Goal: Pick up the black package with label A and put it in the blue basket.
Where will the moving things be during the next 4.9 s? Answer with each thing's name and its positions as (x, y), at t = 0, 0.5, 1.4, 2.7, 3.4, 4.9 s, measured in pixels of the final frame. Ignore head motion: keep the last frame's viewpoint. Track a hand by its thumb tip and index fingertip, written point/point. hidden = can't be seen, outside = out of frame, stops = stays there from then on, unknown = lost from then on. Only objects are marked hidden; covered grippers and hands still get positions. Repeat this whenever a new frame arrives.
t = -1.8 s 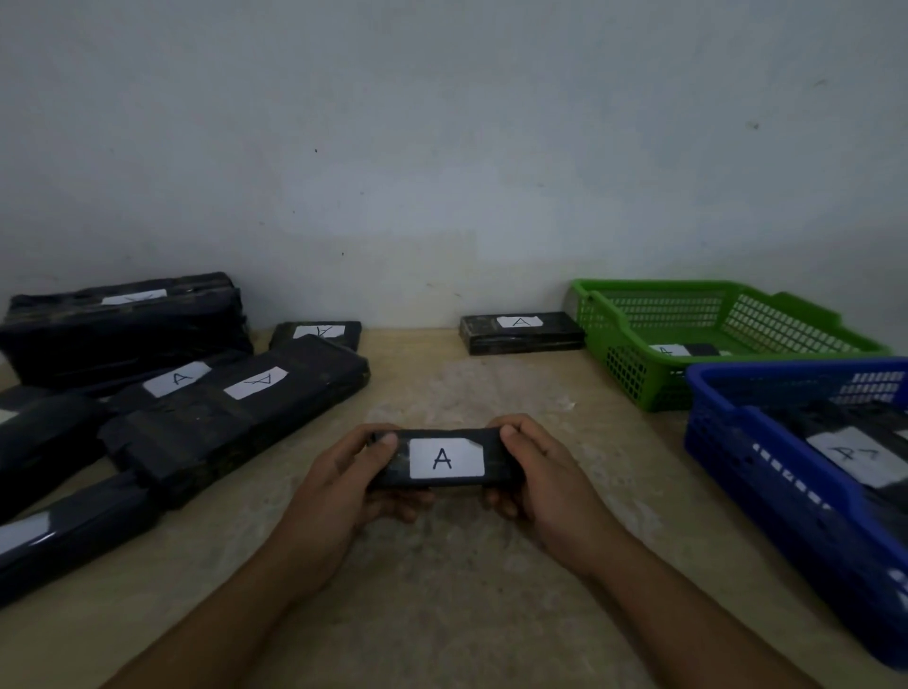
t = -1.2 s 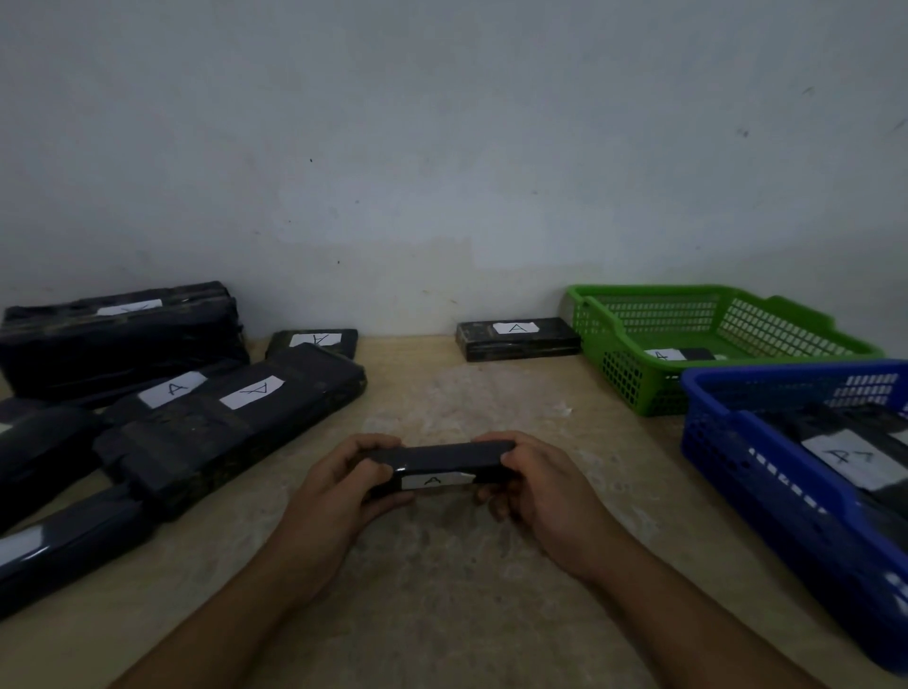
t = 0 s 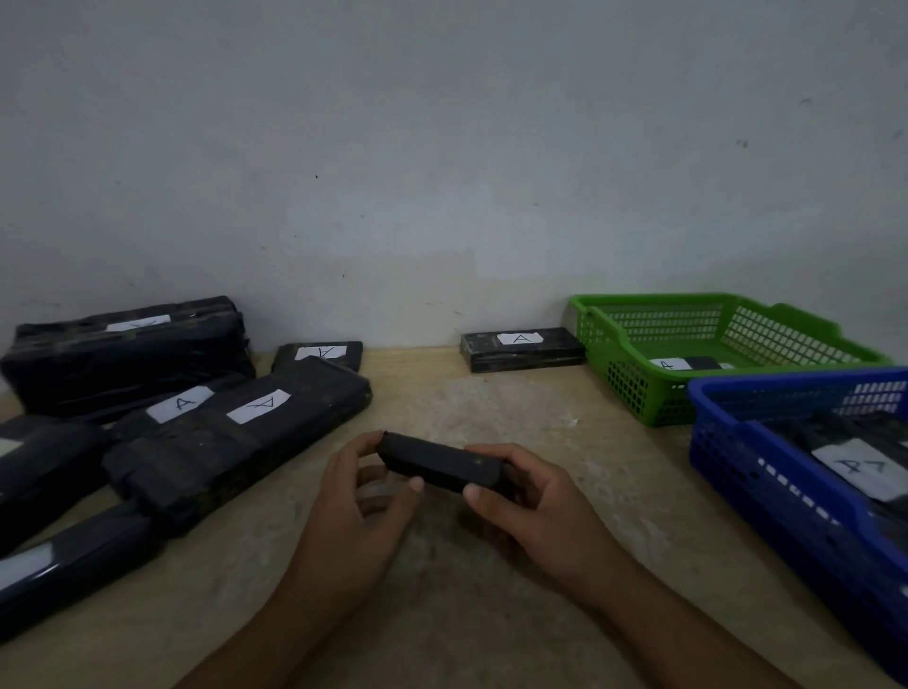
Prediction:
small black package with label A: (445, 465) (452, 479) (442, 471) (451, 475) (445, 482) outside
left hand: (419, 479)/(389, 427) (436, 506)/(424, 433) (441, 525)/(440, 446) (447, 504)/(431, 436) (437, 500)/(437, 441) (859, 484)/(881, 458)
right hand: (464, 493)/(461, 453) (468, 497)/(448, 458) (460, 525)/(434, 470) (469, 493)/(456, 452) (476, 499)/(448, 468) outside

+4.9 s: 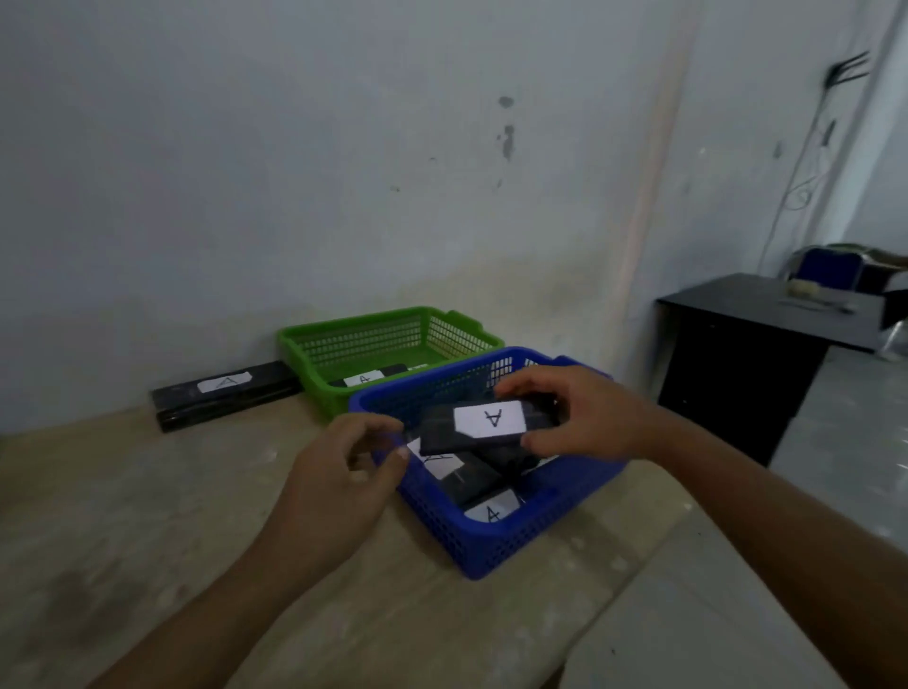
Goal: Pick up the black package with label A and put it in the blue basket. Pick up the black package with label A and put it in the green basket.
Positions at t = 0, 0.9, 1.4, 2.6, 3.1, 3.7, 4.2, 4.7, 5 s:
small black package with label A: (487, 423) (555, 467) (549, 472) hidden hidden hidden hidden hidden hidden
long narrow black package with label A: hidden hidden hidden hidden outside outside outside (0, 571) outside
left hand: (398, 455)/(402, 433) (489, 537)/(477, 523) (445, 531)/(445, 497) outside outside outside outside outside outside
right hand: (522, 445)/(493, 397) (572, 450)/(550, 424) (545, 434)/(532, 399) outside outside (102, 538)/(100, 527) (112, 539)/(103, 530) (142, 505)/(108, 526) (127, 540)/(106, 526)

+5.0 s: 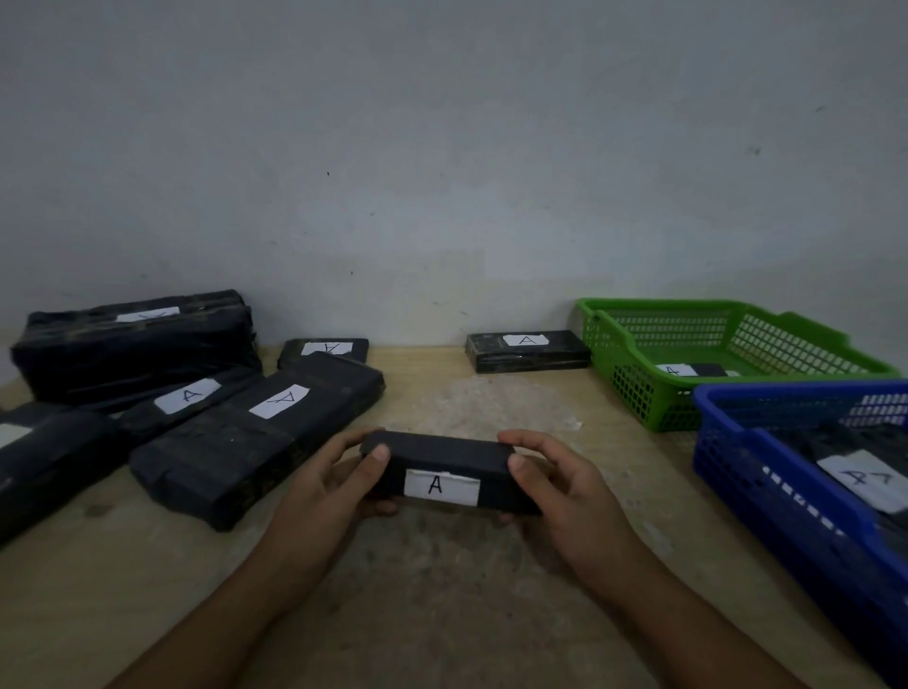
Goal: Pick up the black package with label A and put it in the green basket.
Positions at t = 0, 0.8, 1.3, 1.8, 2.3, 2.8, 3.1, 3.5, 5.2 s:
long narrow black package with label A: (451, 473) (443, 467) (445, 472) (458, 465) (473, 466) (462, 454) (462, 467) (460, 472) (631, 498)
left hand: (384, 459)/(394, 439) (378, 467)/(387, 449) (372, 456)/(383, 454) (385, 455)/(395, 460) (398, 458)/(403, 456) (398, 475)/(399, 453) (408, 469)/(393, 437) (399, 472)/(399, 440) (563, 477)/(548, 413)
right hand: (510, 468)/(494, 449) (515, 479)/(485, 452) (509, 477)/(492, 454) (507, 475)/(503, 454) (519, 479)/(517, 457) (508, 465)/(534, 443) (510, 474)/(514, 440) (504, 476)/(507, 446) (685, 548)/(703, 531)

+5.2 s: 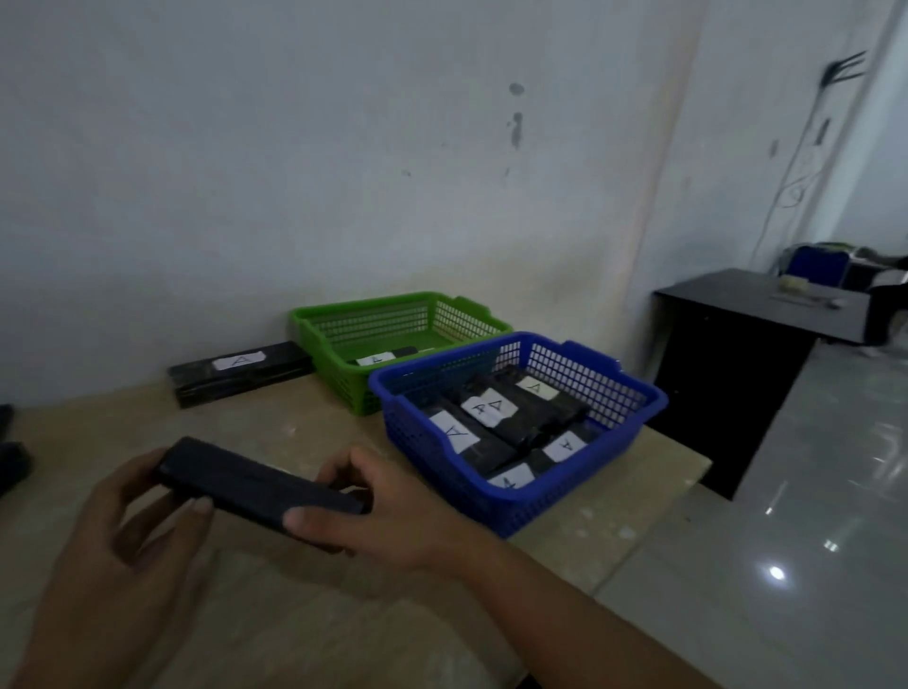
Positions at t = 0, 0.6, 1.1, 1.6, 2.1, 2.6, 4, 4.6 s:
long narrow black package with label A: (258, 490) (359, 355) (405, 301) (423, 333) (439, 330) (443, 328) hidden hidden
left hand: (204, 493)/(171, 439) (320, 362)/(306, 333) (327, 355)/(311, 336) (345, 364)/(331, 348) stops
right hand: (285, 516)/(315, 495) (378, 385)/(388, 373) (431, 322)/(425, 297) (436, 359)/(445, 340) (455, 348)/(460, 336) (459, 343)/(463, 331) outside unknown

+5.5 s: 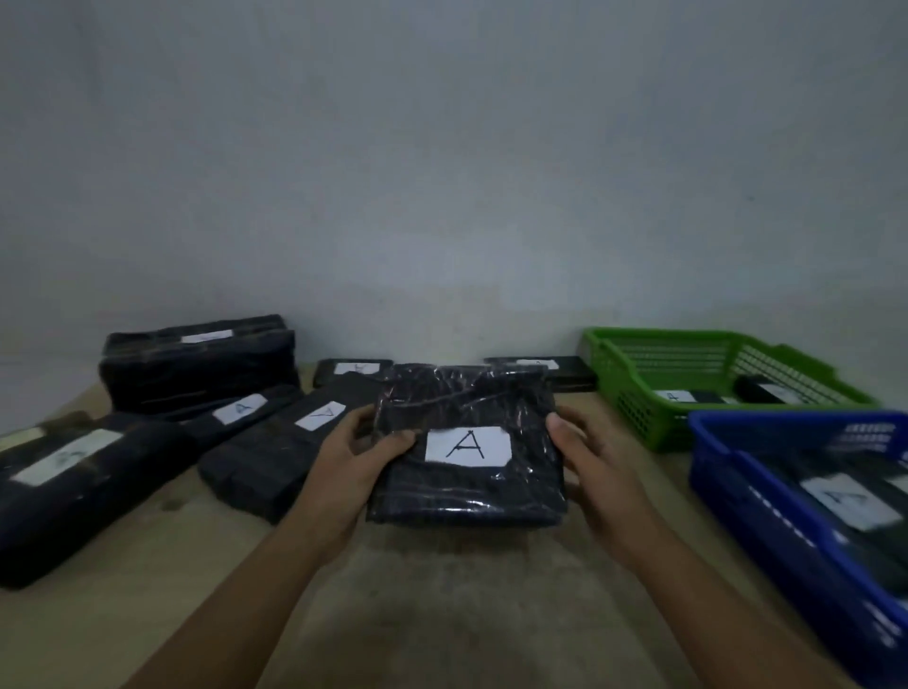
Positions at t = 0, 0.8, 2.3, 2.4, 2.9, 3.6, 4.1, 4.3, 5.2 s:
bulky glossy black package with label A: (467, 445) (483, 435) (497, 432) (497, 435) (492, 446) (477, 419) (464, 430) (457, 433) (483, 452)
left hand: (418, 443)/(402, 415) (432, 475)/(416, 424) (458, 480)/(466, 430) (460, 479)/(464, 432) (482, 492)/(467, 437) (503, 501)/(411, 400) (422, 450)/(380, 393) (411, 450)/(389, 400) (485, 496)/(405, 399)
right hand: (542, 429)/(537, 419) (533, 448)/(544, 426) (503, 474)/(495, 458) (500, 473)/(494, 461) (503, 470)/(508, 433) (480, 502)/(478, 431) (510, 469)/(531, 413) (513, 461)/(520, 424) (529, 448)/(539, 459)

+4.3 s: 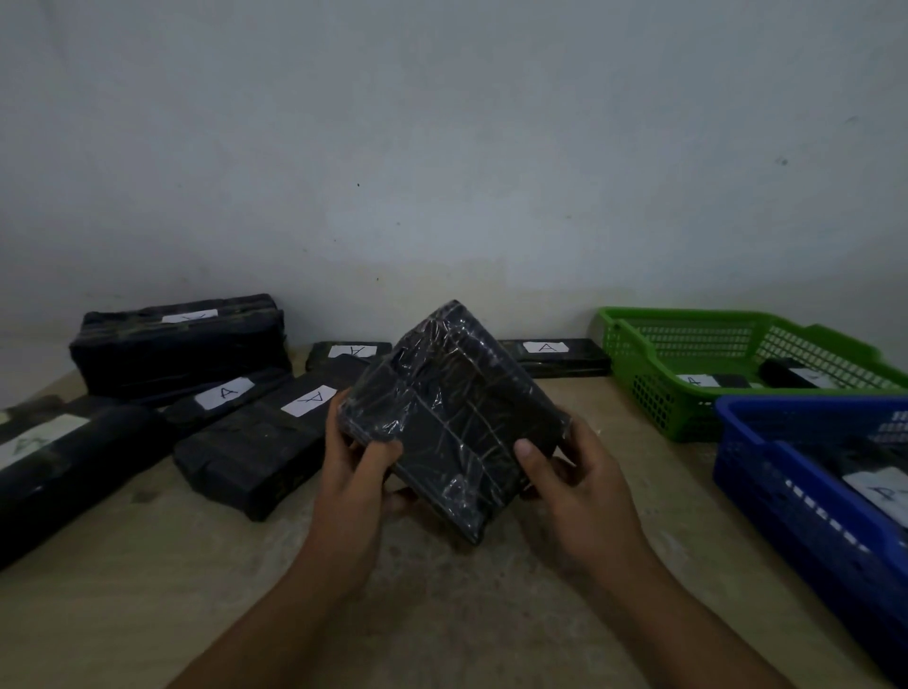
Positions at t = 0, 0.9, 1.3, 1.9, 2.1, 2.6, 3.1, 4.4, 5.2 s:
bulky glossy black package with label A: (454, 419) (482, 440) (490, 450) (447, 452) (456, 451) (511, 426) (464, 426) (486, 414) (640, 281)
left hand: (402, 438)/(377, 382) (484, 491)/(393, 380) (448, 458)/(422, 392) (397, 428)/(398, 396) (376, 419)/(394, 402) (439, 443)/(419, 420) (471, 473)/(410, 392) (422, 442)/(380, 386) (573, 308)/(574, 316)
right hand: (517, 451)/(526, 409) (535, 437)/(547, 449) (505, 464)/(535, 412) (532, 444)/(525, 428) (513, 462)/(550, 409) (545, 439)/(571, 455) (511, 456)/(509, 447) (541, 454)/(554, 410) (714, 316)/(707, 309)

